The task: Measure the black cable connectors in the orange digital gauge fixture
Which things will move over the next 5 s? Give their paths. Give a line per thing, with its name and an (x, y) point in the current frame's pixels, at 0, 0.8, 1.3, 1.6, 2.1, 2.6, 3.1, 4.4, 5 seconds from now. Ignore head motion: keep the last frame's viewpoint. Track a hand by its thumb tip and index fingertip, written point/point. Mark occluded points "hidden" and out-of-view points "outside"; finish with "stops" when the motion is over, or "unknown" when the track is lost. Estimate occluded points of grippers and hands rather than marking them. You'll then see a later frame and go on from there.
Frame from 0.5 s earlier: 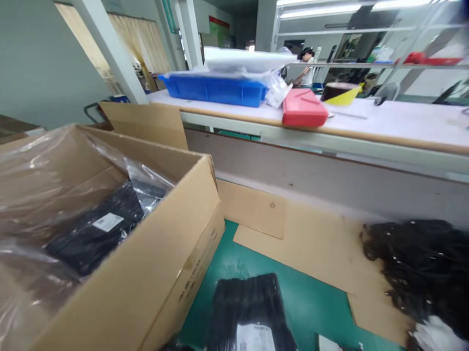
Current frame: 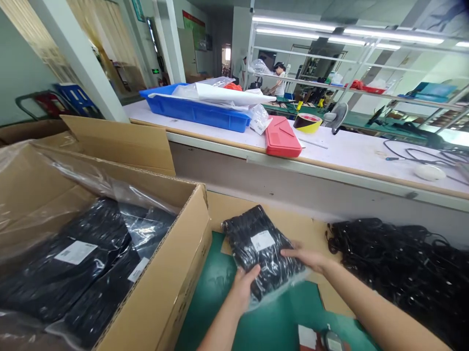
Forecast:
clear labeled bag of black cables: (262, 253) (246, 214) (253, 209) (246, 207) (250, 216) (247, 215) stops
left hand: (259, 264)/(257, 255) (260, 220)/(263, 221) (258, 206)/(252, 202) unknown
right hand: (279, 251)/(274, 249) (256, 215)/(256, 209) (257, 219)/(255, 211) (247, 222)/(248, 211) (288, 229)/(288, 222) stops

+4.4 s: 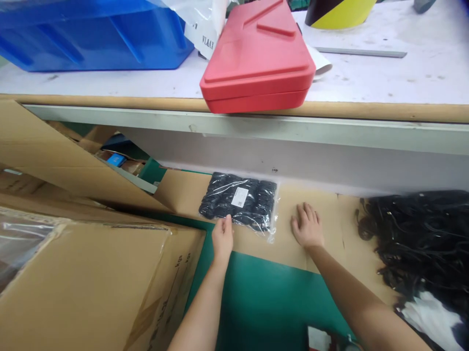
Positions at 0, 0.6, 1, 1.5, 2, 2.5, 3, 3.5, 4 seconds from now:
left hand: (229, 214)/(233, 221) (260, 201)/(253, 186) (260, 193)/(251, 179) (237, 191)/(227, 181) (264, 230)/(271, 208) (262, 225)/(271, 209) (262, 224)/(269, 208) (264, 226)/(269, 208) (249, 203)/(244, 188)
right hand: (295, 216)/(299, 205) (296, 215)/(299, 203) (295, 215)/(299, 205) (295, 215)/(299, 205) (296, 215)/(300, 204) (296, 215)/(300, 204) (297, 216)/(299, 205) (268, 224)/(268, 226) (274, 225)/(275, 230)

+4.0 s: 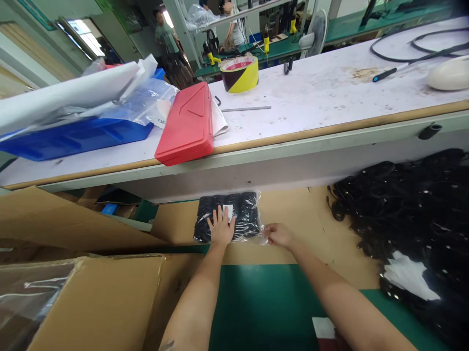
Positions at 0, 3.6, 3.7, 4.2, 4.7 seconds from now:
left hand: (234, 217)/(228, 205) outside outside outside outside
right hand: (261, 231)/(264, 236) outside outside outside outside

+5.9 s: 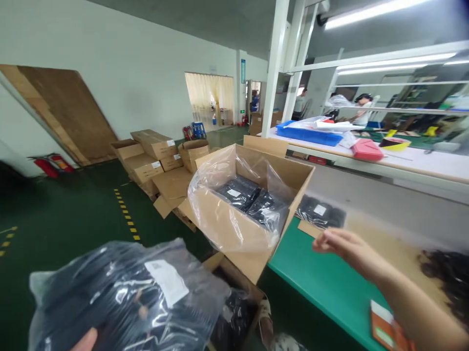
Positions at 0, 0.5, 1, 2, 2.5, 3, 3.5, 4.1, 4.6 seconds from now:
clear labeled bag of black cables: hidden hidden (317, 273) (321, 256) (319, 256) stops

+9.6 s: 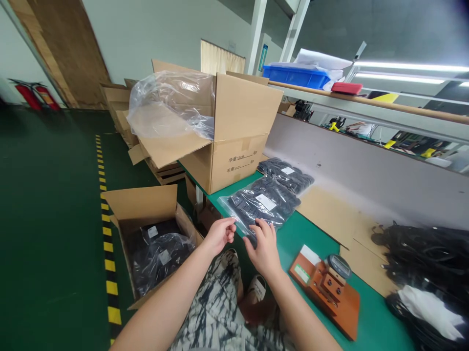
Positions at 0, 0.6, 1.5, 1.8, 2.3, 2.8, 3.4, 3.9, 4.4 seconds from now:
left hand: (237, 219)/(236, 221) (237, 217)/(236, 222) (242, 215)/(237, 221) (239, 216)/(238, 220) (242, 217)/(240, 223) (241, 217)/(240, 224) (239, 216)/(239, 221) (238, 214)/(236, 224) (229, 208)/(224, 207)
right hand: (247, 236)/(249, 227) (240, 223)/(239, 220) (243, 218)/(240, 221) stops

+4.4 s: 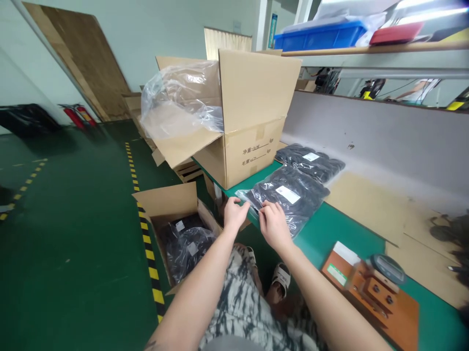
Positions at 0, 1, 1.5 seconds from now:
left hand: (247, 203)/(242, 202) (262, 214)/(256, 229) (265, 219)/(266, 235)

